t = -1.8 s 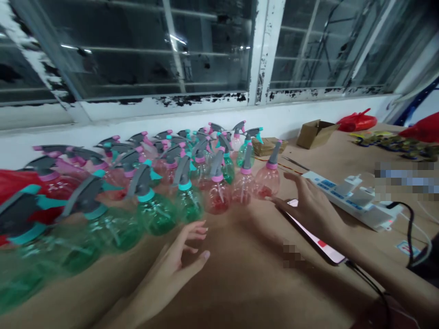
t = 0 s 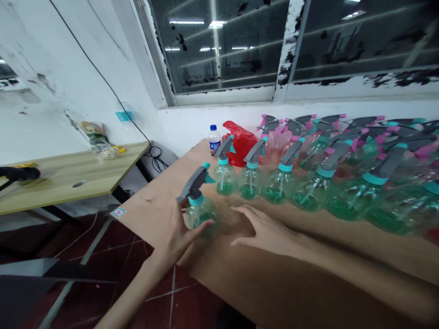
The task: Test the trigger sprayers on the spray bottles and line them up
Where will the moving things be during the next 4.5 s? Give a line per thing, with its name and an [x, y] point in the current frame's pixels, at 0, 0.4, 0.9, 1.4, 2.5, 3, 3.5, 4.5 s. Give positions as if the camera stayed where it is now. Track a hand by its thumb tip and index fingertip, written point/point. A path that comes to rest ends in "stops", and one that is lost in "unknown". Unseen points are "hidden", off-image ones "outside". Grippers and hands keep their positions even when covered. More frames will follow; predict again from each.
green spray bottle: [201, 212] [270, 229] [344, 243] [388, 244] [368, 221] [372, 222] stops
left hand: [208, 219]/[193, 201] [289, 249]/[261, 218] [385, 258]/[349, 217] outside [383, 202]/[393, 186] [381, 204]/[407, 189] [384, 208]/[403, 193] [381, 203]/[392, 200]
right hand: [235, 245]/[233, 210] [271, 262]/[265, 209] [341, 278]/[327, 219] [386, 293]/[351, 218] [372, 281]/[347, 225] [370, 277]/[347, 228] [369, 272]/[347, 229] [368, 271]/[347, 229]

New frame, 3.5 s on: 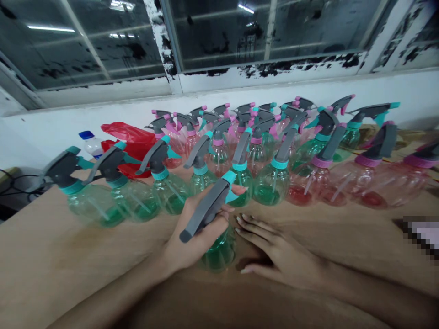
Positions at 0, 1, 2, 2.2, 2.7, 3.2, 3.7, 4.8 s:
left hand: [228, 216]/[241, 194] [224, 212]/[235, 204] [238, 229]/[242, 193] [237, 230]/[241, 192] [240, 225]/[242, 217] [244, 225]/[246, 190] [244, 227]/[249, 190] [234, 217]/[241, 193]

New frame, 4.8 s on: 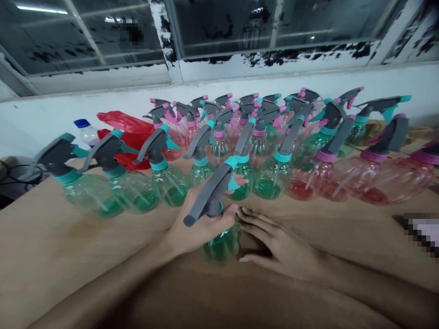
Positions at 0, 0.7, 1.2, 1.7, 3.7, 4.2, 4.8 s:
green spray bottle: [219, 233] [224, 237] [224, 237] hidden [225, 253] [206, 283] outside
left hand: [234, 209]/[242, 185] [240, 217]/[252, 185] [239, 216]/[252, 191] unknown
right hand: [245, 263]/[236, 223] [245, 263]/[237, 223] [245, 263]/[236, 222] [245, 263]/[236, 223] [246, 264]/[236, 223] [246, 267]/[234, 225] [171, 320]/[171, 258]

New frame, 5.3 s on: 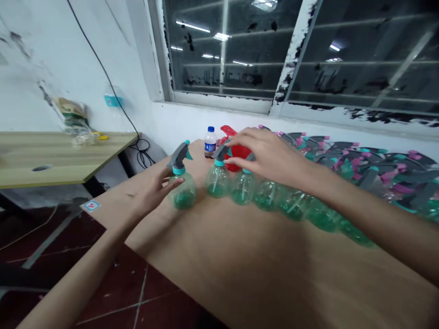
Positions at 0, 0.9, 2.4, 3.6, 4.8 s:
green spray bottle: [182, 187] [194, 172] [197, 164] stops
green spray bottle: [218, 178] [218, 176] [327, 254] [346, 252] [339, 250]
left hand: [184, 179]/[184, 172] [193, 161]/[196, 154] [381, 289]/[339, 239] [406, 239]/[412, 219] [385, 235]/[392, 214]
right hand: [230, 162]/[227, 150] [212, 163]/[212, 160] [360, 303]/[346, 247] [358, 300]/[337, 232] [358, 297]/[333, 240]

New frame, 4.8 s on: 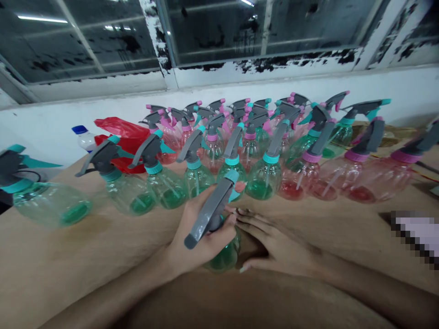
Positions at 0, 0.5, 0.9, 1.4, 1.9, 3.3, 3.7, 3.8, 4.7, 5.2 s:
left hand: [236, 217]/[244, 187] [236, 216]/[244, 186] [235, 217]/[243, 196] [236, 217]/[243, 195] unknown

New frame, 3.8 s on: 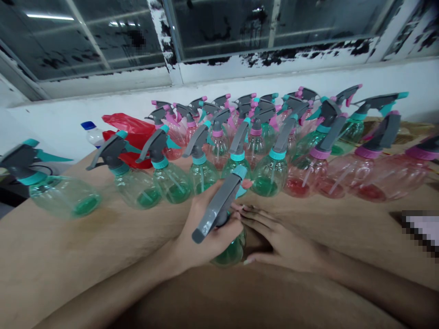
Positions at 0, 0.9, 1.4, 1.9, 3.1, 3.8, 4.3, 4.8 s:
left hand: [237, 216]/[250, 191] [239, 210]/[243, 204] [239, 209]/[244, 206] [238, 210]/[246, 186] unknown

